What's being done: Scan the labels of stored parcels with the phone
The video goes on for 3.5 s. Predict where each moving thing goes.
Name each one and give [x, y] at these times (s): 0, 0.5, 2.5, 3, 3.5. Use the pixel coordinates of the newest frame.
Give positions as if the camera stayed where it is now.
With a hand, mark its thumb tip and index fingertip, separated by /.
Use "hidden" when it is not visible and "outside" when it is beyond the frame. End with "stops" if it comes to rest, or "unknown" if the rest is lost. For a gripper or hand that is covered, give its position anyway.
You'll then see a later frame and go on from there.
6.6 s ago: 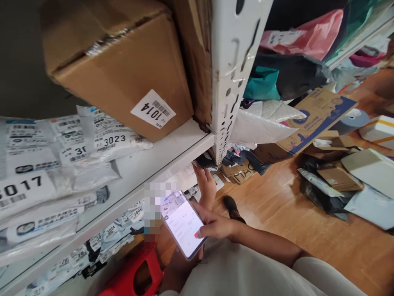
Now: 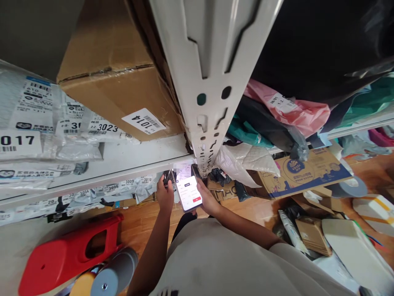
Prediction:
smartphone: [188, 188] [188, 189] [180, 206] [197, 208] [198, 238]
right hand: [196, 185]/[190, 178] [194, 206]/[191, 178] [188, 225]/[179, 194] [208, 223]/[192, 196] [210, 256]/[195, 226]

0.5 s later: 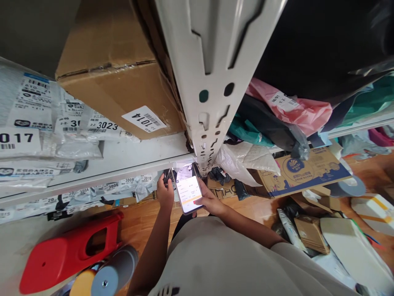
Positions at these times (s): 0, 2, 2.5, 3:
smartphone: [188, 188] [180, 205] [197, 207] [198, 237]
right hand: [194, 205]/[191, 176] [188, 224]/[179, 193] [208, 222]/[192, 195] [209, 254]/[195, 225]

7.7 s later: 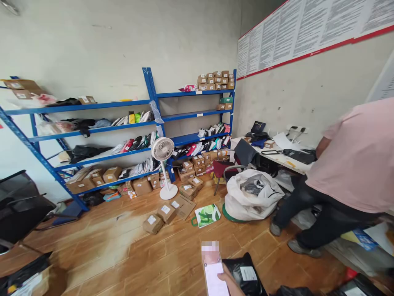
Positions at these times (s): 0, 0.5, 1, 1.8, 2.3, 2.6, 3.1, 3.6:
smartphone: hidden hidden [181, 180] [175, 169] [175, 169] [176, 169] [176, 168] [173, 171]

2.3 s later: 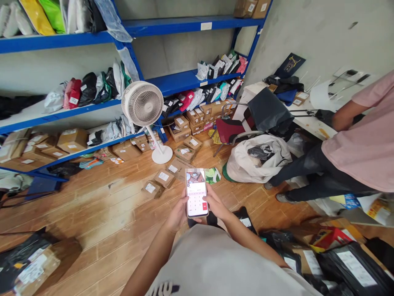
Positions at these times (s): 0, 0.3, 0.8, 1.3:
smartphone: [196, 192] [198, 192] [197, 189] [187, 188]
left hand: [191, 196]/[191, 183] [194, 201]/[191, 183] [194, 202]/[190, 181] [185, 205]/[180, 183]
right hand: [203, 199]/[199, 186] [201, 197]/[199, 185] [204, 198]/[198, 181] [189, 192]/[190, 183]

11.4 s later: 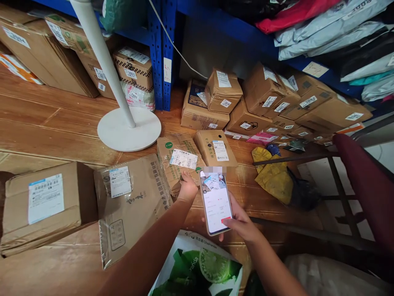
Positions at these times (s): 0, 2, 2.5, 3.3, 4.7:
smartphone: [216, 201] outside [66, 235] [60, 241] outside
left hand: [194, 183]/[193, 174] outside outside outside outside
right hand: [220, 221]/[217, 190] outside/[125, 267] [66, 241]/[78, 221] [58, 246]/[72, 223] outside/[21, 271]

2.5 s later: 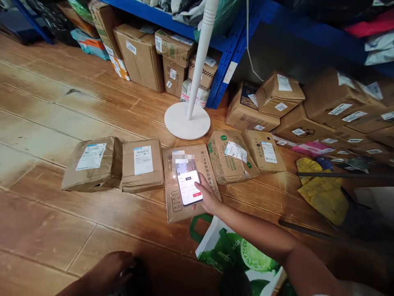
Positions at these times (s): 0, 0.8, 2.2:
smartphone: [188, 181] [185, 183] [162, 206]
left hand: [133, 271]/[131, 274] [130, 268]/[131, 272] [127, 207]/[131, 189]
right hand: [194, 183]/[190, 175] [190, 184]/[186, 176] [165, 215]/[162, 195]

